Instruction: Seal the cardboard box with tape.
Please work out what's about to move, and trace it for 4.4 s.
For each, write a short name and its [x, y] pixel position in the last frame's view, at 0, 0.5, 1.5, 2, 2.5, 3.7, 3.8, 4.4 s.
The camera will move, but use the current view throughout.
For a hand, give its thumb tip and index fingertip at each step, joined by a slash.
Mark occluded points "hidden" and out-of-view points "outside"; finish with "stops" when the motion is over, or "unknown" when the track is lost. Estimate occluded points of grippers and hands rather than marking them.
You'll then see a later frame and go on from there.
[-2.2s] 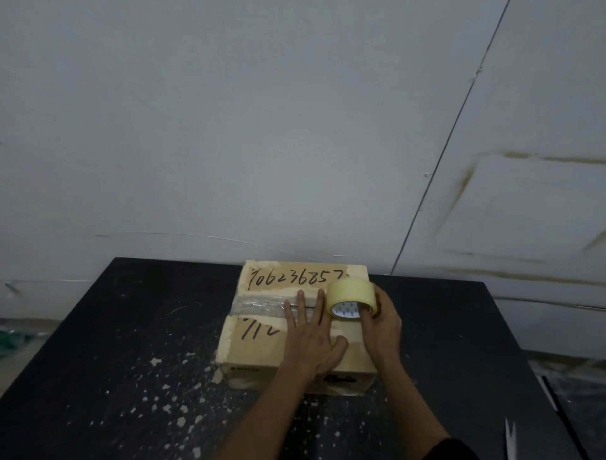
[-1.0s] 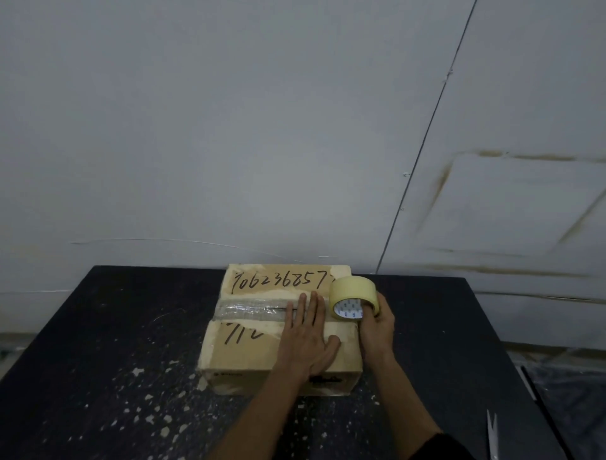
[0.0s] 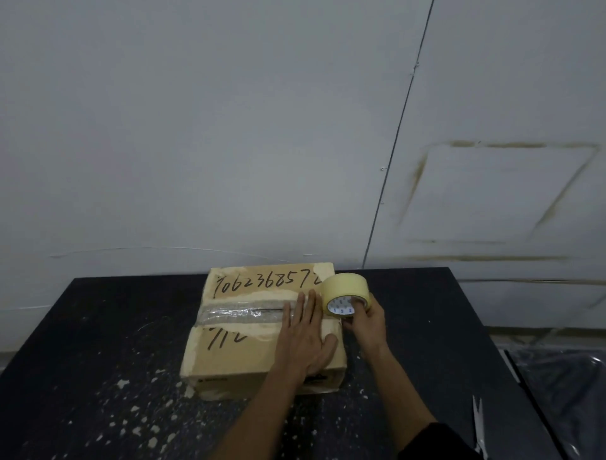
roll of packing tape: [345, 295] [359, 303] [356, 320] stops
scissors: [480, 435] [480, 435] [480, 435] [480, 435] [480, 435] [495, 456] [494, 456] [424, 397]
left hand: [333, 332]/[318, 293] [346, 326]/[327, 303] [346, 334]/[334, 302] [346, 338]/[336, 298] [352, 336]/[340, 294] [356, 336]/[338, 300] [357, 336]/[339, 299] [344, 329]/[336, 300]
right hand: [353, 300]/[351, 292] [362, 311]/[361, 308] [354, 329]/[358, 327] [355, 332]/[359, 332] [358, 333]/[364, 328] outside outside [411, 400]/[404, 393]

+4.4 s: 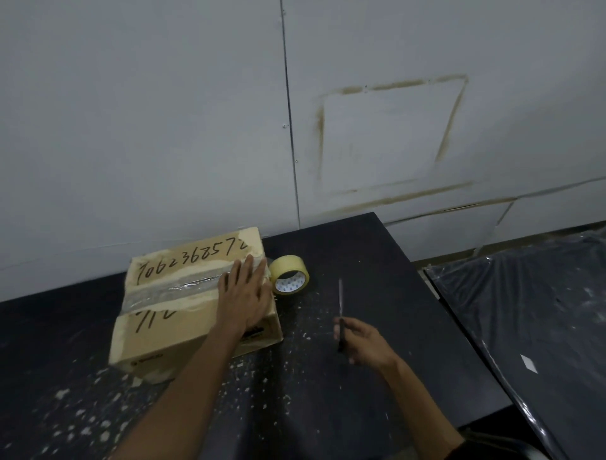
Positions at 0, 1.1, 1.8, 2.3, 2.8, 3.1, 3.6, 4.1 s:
scissors: [341, 318] [280, 281] [278, 280] [277, 280] [299, 279] [345, 281] [343, 284] [359, 289]
left hand: [269, 281]/[260, 257] [272, 281]/[262, 257] [271, 282]/[262, 257] [270, 283]/[261, 257] [272, 282]/[263, 255] [279, 280]/[269, 254] [285, 282]/[272, 261] [288, 285]/[268, 287]
right hand: [337, 326]/[334, 323] [281, 278]/[269, 291] [277, 280]/[270, 291] [273, 275]/[267, 283] [295, 280]/[295, 288] [338, 285]/[345, 290] [336, 293]/[347, 294] [353, 300]/[362, 300]

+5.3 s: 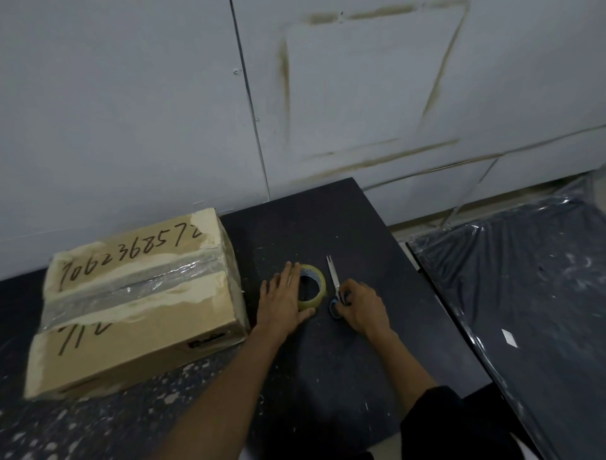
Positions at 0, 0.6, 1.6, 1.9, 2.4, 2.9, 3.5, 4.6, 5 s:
roll of packing tape: [306, 287] [305, 282] [304, 284] [304, 293] [304, 304] [302, 300] [285, 306] stops
left hand: [314, 307]/[295, 260] [313, 300]/[296, 258] [309, 306]/[294, 258] [301, 308]/[289, 261] [307, 333]/[296, 285] [296, 314]/[295, 278] [219, 257]/[204, 226] [174, 292]/[159, 254] [116, 308]/[102, 276]
right hand: [335, 304]/[342, 294] [325, 292]/[328, 293] [330, 291]/[328, 287] [330, 299]/[329, 292] [332, 305]/[324, 288] [337, 303]/[325, 286] [251, 248]/[250, 235] [187, 273]/[212, 242] [167, 291]/[187, 253]

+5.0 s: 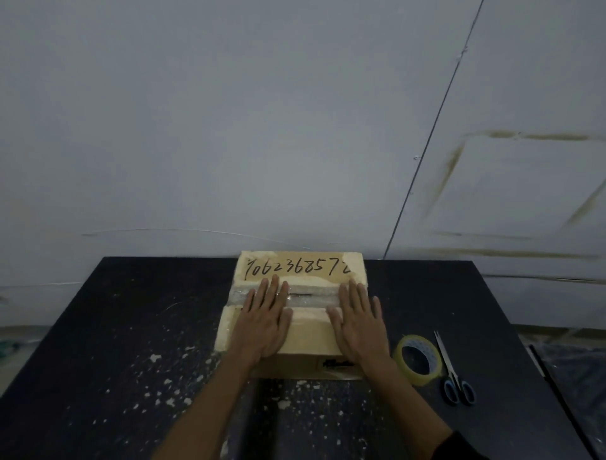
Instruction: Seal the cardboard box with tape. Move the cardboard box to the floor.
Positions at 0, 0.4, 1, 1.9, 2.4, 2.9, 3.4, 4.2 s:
cardboard box: [296, 313] [296, 313] [298, 315] [299, 223] [290, 166] [112, 230] outside hidden
left hand: [289, 307]/[282, 278] [257, 298]/[234, 281] [240, 291]/[250, 311] [221, 178]/[234, 205] [178, 99]/[200, 133] outside unknown
right hand: [334, 308]/[345, 282] [349, 304]/[366, 285] [364, 295]/[351, 308] [383, 181]/[368, 199] [404, 94]/[380, 123] [236, 121]/[226, 153] outside unknown

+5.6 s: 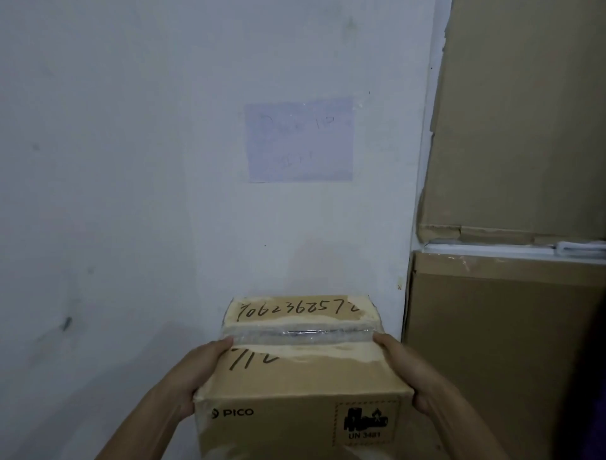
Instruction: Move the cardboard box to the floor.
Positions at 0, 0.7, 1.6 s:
cardboard box: [303, 379] [282, 441] outside
left hand: [232, 338]/[244, 354] [239, 408]/[245, 411] outside
right hand: [375, 333]/[364, 353] [341, 430]/[334, 437] outside

